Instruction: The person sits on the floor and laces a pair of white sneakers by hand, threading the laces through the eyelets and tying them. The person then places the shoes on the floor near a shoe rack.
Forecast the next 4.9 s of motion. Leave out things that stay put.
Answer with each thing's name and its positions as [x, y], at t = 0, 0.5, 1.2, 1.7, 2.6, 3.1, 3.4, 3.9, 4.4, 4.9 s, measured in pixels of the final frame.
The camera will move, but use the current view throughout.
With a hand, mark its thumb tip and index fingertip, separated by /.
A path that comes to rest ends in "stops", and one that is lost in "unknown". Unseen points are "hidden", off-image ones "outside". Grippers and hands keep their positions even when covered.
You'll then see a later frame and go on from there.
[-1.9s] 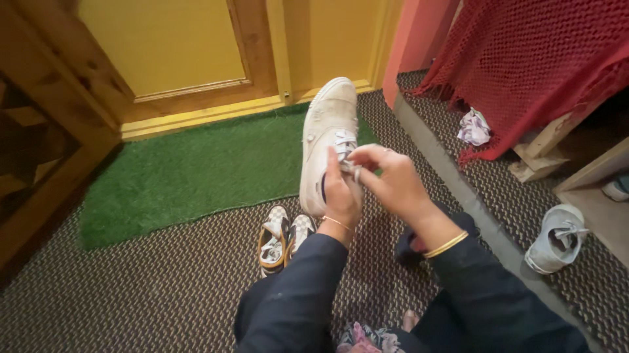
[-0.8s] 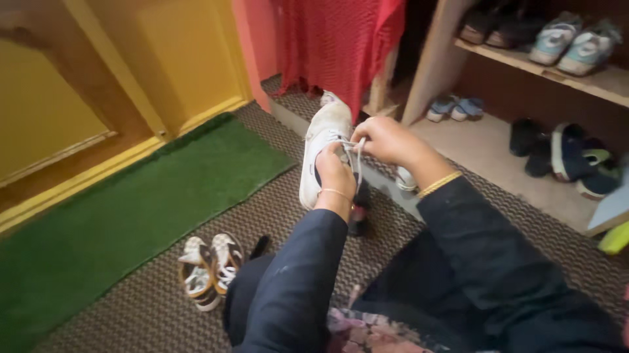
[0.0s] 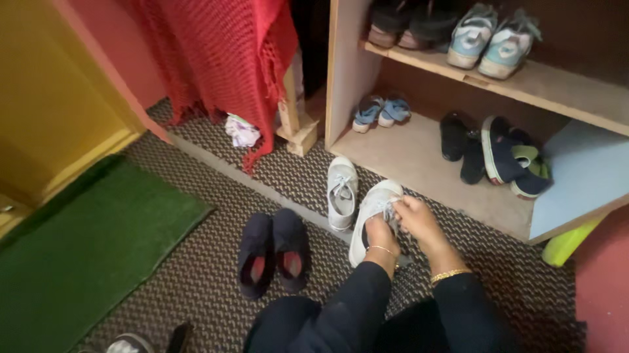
white canvas sneaker: [374, 218] [380, 209] [387, 230] stops
left hand: [380, 207]/[387, 204] [391, 229]/[390, 228] [390, 204]/[388, 210] [393, 198]/[396, 200] [391, 213]/[395, 208] [369, 203]/[373, 196] [361, 212]/[360, 214] [392, 217]/[389, 225] [392, 225]/[393, 208] [387, 222]/[389, 219]
right hand: [394, 203]/[393, 211] [402, 190]/[400, 194] [397, 214]/[398, 204] [388, 220]/[386, 214] [398, 210]/[401, 201] [413, 229]/[411, 229] [420, 216]/[413, 224] [388, 230]/[387, 223] [402, 218]/[401, 213] [399, 230]/[401, 221]

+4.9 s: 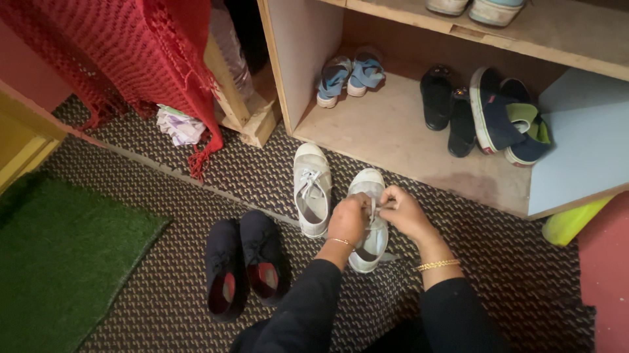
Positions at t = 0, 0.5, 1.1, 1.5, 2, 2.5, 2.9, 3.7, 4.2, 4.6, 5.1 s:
white canvas sneaker: [369, 221] [370, 220] [370, 220] [371, 219] [369, 221] [367, 221] [373, 221] [378, 217] stops
left hand: [367, 209]/[368, 205] [370, 209]/[371, 211] [365, 202]/[364, 204] [356, 203]/[354, 201] [378, 208]/[366, 209] [374, 210]/[369, 208] [376, 203]/[365, 203] [369, 207]/[352, 200] [378, 193]/[380, 195] [377, 201]/[379, 188] [381, 204]/[376, 181]
right hand: [380, 213]/[383, 203] [380, 212]/[380, 208] [386, 222]/[392, 218] [392, 222]/[396, 219] [382, 229]/[381, 224] [383, 228]/[380, 224] [395, 209]/[398, 209] [392, 194]/[388, 204] [377, 206]/[380, 204] [384, 197]/[385, 195] [384, 202]/[385, 200]

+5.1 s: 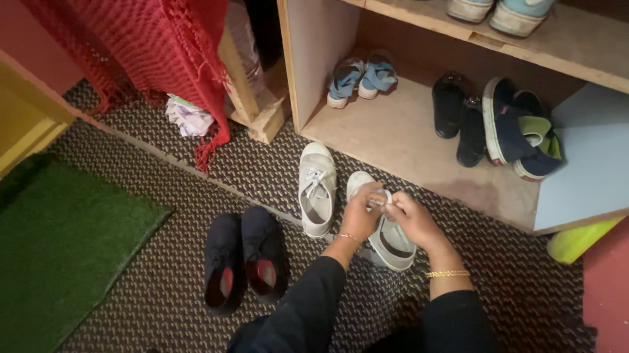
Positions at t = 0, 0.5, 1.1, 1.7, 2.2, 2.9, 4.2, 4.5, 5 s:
white canvas sneaker: [383, 223] [383, 225] [383, 224] [383, 220] [384, 220] [383, 219] [371, 219] stops
wooden shoe brush with black bristles: hidden hidden hidden hidden hidden hidden hidden [235, 233] [407, 188]
left hand: [384, 208]/[381, 186] [387, 213]/[384, 201] [379, 213]/[383, 205] [378, 208]/[380, 210] [379, 209]/[383, 208] [367, 206]/[371, 200] outside [225, 232]/[218, 222] [319, 178]/[314, 191]
right hand: [387, 206]/[389, 205] [389, 203]/[392, 201] [386, 212]/[394, 200] [385, 212]/[389, 207] [386, 214]/[391, 211] [399, 226]/[405, 218] [276, 237]/[271, 232] [274, 236]/[275, 206] [393, 188]/[398, 183]

